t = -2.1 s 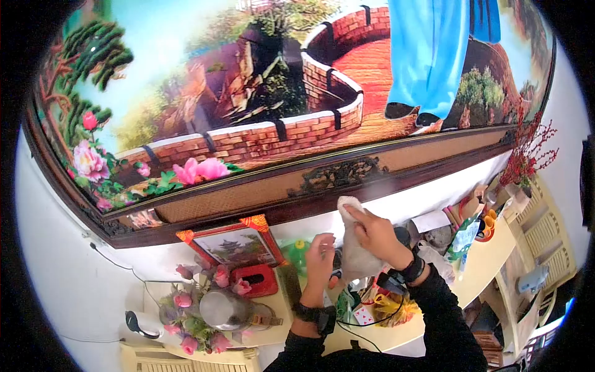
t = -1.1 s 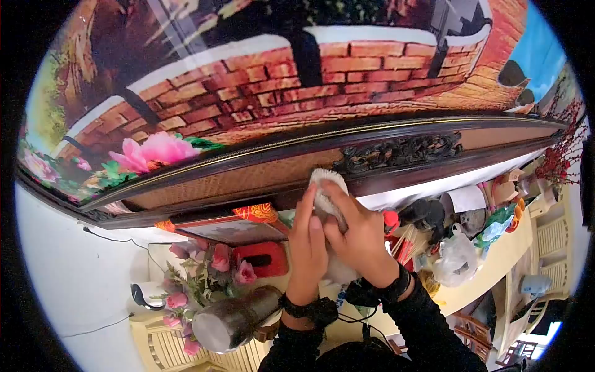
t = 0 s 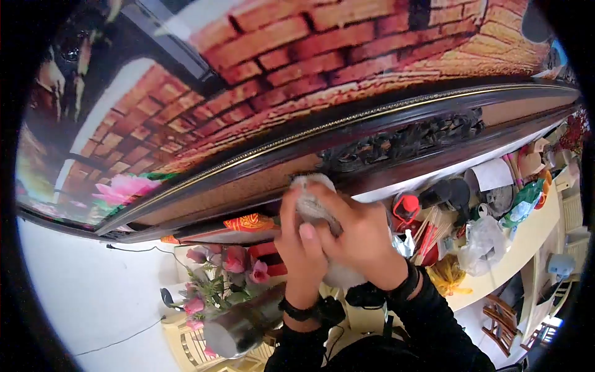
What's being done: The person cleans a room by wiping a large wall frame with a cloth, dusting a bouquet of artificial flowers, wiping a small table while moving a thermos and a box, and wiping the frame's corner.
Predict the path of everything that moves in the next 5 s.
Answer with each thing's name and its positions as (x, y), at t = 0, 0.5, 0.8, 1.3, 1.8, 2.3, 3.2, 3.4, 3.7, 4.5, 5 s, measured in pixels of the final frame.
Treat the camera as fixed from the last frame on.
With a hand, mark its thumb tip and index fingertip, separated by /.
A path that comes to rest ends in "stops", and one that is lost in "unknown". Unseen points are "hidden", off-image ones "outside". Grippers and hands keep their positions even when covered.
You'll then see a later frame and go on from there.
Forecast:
white cleaning cloth: (318, 212) (318, 204) (365, 221) (389, 196) (402, 239) (396, 234) (444, 214) (445, 212) (448, 215) (449, 210) (435, 203)
left hand: (304, 219)/(289, 183) (301, 211)/(288, 178) (352, 232)/(340, 195) (383, 204)/(371, 168) (390, 208)/(378, 173) (392, 235)/(379, 200) (440, 173)/(437, 141) (437, 173)/(438, 143) (436, 186)/(451, 155) (442, 163)/(451, 136) (427, 166)/(448, 141)
right hand: (315, 220)/(311, 179) (316, 209)/(308, 175) (360, 228)/(365, 191) (384, 206)/(388, 165) (391, 202)/(390, 162) (389, 266)/(416, 197) (499, 118)/(519, 115) (497, 120)/(518, 113) stops

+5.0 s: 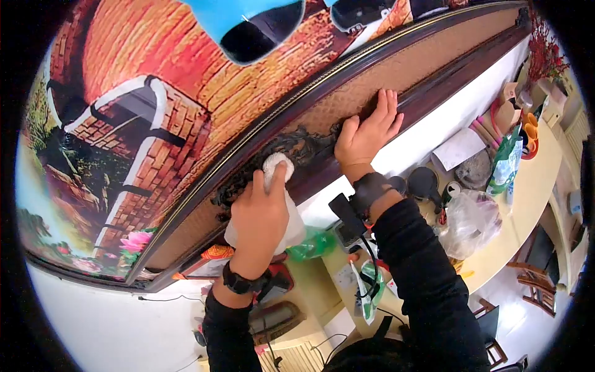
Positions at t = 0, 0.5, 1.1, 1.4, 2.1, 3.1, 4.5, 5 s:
white cleaning cloth: (288, 212) (261, 203) (297, 216) (289, 220) (311, 213) (315, 218) (284, 242) (270, 220)
left hand: (273, 189)/(281, 166) (276, 186)/(285, 165) (281, 187)/(281, 166) (271, 197)/(282, 179) (294, 187)/(298, 162) (304, 186)/(307, 169) (281, 231)/(263, 211) (270, 215)/(252, 186)

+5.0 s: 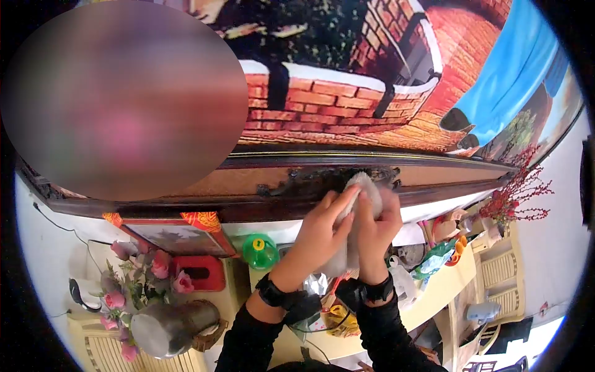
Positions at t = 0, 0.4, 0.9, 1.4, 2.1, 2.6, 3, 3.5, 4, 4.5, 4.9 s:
white cleaning cloth: (353, 223) (350, 210) (345, 194) (350, 195) (341, 207) (365, 208) (343, 267) (336, 255) (320, 227) (320, 224) (326, 215)
left hand: (348, 218)/(354, 187) (343, 204)/(358, 179) (337, 203)/(344, 182) (340, 207)/(348, 186) (330, 215)/(328, 195) (359, 211)/(368, 191) (337, 246)/(344, 228) (326, 234)/(321, 211) (307, 211)/(315, 191) (308, 209)/(314, 185) (321, 211)/(325, 188)
right hand: (365, 193)/(370, 189) (357, 193)/(361, 183) (350, 190)/(359, 174) (356, 194)/(361, 179) (352, 201)/(361, 188) (373, 199)/(374, 197) (352, 241)/(354, 226) (345, 230)/(351, 216) (325, 203)/(324, 187) (326, 205)/(324, 188) (334, 205)/(336, 186)

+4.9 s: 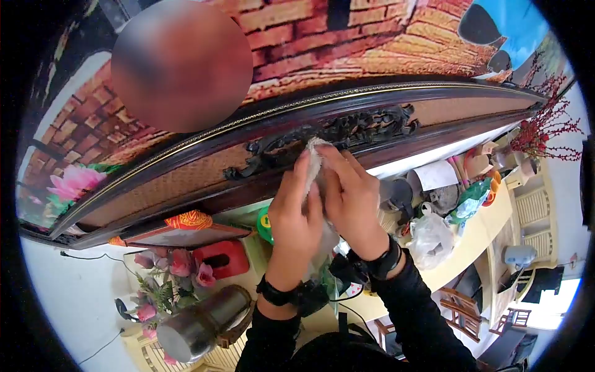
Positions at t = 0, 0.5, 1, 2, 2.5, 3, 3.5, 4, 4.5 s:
white cleaning cloth: (317, 191) (316, 185) (348, 185) (350, 197) (358, 203) (359, 213) (368, 297) (378, 341) (361, 345)
left hand: (310, 185)/(307, 153) (314, 199)/(302, 168) (337, 208)/(322, 177) (339, 223)/(332, 193) (346, 225)/(339, 194) (352, 229)/(342, 199) (337, 284)/(340, 263) (366, 336)/(368, 318) (318, 346)/(333, 335)
right hand: (327, 173)/(322, 148) (333, 174)/(324, 154) (364, 166)/(362, 140) (368, 176)/(364, 153) (368, 181)/(368, 157) (372, 181)/(374, 162) (409, 303)/(413, 278) (393, 338)/(405, 318) (410, 337)/(416, 324)

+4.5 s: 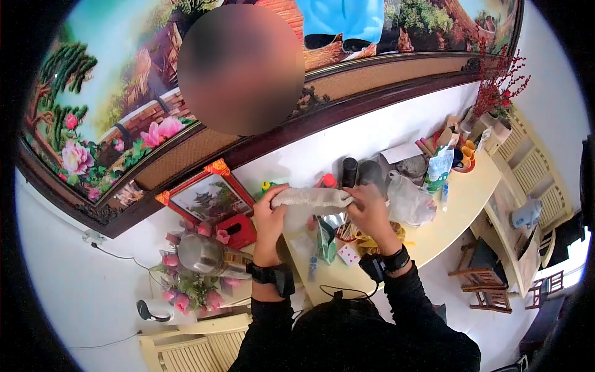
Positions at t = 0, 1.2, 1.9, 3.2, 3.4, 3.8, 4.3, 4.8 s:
white cleaning cloth: (311, 205) (318, 245) (315, 228) (307, 220) (305, 217) (325, 155) (317, 117) (323, 111)
left hand: (282, 204)/(287, 187) (287, 226)/(296, 215) (286, 205)/(290, 201) (296, 216)/(291, 198) (297, 211)/(276, 187) (312, 178)/(303, 155) (315, 132)/(315, 118) (331, 121)/(317, 105)
right hand: (352, 204)/(348, 189) (346, 237)/(342, 240) (341, 218)/(340, 216) (307, 197)/(309, 175) (300, 206)/(296, 200) (332, 130)/(335, 127) (316, 126)/(319, 108) (328, 118)/(325, 99)

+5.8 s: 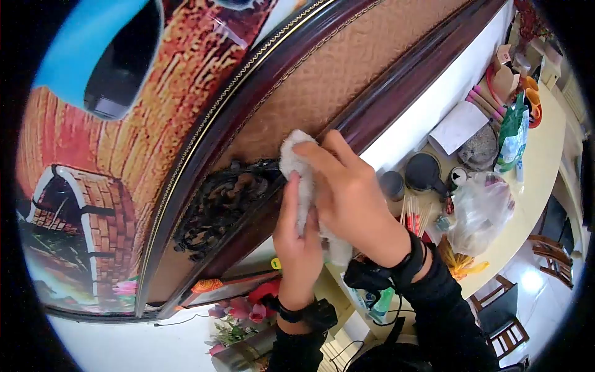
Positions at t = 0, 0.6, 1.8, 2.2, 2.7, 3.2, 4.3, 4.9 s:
white cleaning cloth: (305, 186) (304, 183) (307, 219) (292, 211) (306, 224) (299, 214) (308, 217) (278, 234)
left hand: (310, 211)/(292, 174) (311, 209)/(293, 173) (304, 225)/(293, 190) (297, 220)/(280, 186) (305, 227)/(293, 193) (301, 223)/(284, 189) (302, 229)/(295, 196) (284, 244)/(269, 213)
right hand: (326, 177)/(303, 149) (320, 181)/(304, 148) (322, 202)/(300, 175) (307, 195)/(283, 163) (319, 199)/(304, 174) (311, 199)/(292, 170) (314, 210)/(300, 179) (289, 231)/(262, 205)

